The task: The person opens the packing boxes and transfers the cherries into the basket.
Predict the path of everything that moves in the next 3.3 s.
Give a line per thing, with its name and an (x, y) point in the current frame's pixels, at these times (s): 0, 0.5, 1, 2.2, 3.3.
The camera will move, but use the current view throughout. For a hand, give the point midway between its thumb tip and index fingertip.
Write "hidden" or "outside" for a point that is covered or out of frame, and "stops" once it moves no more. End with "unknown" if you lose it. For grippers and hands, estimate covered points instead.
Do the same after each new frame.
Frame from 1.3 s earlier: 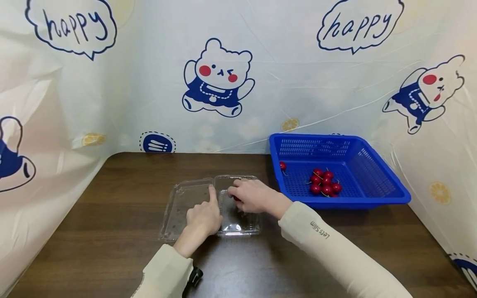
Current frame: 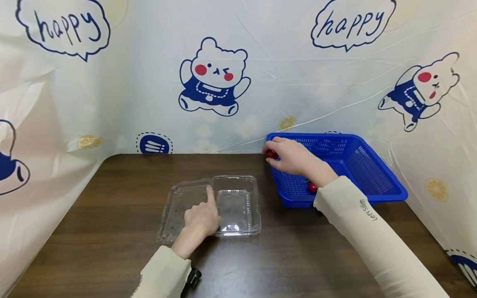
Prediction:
red cherries: (271, 154) (288, 150) (309, 150) (326, 159) hidden
right hand: (258, 158) (274, 154) (297, 154) (314, 164) (310, 170)

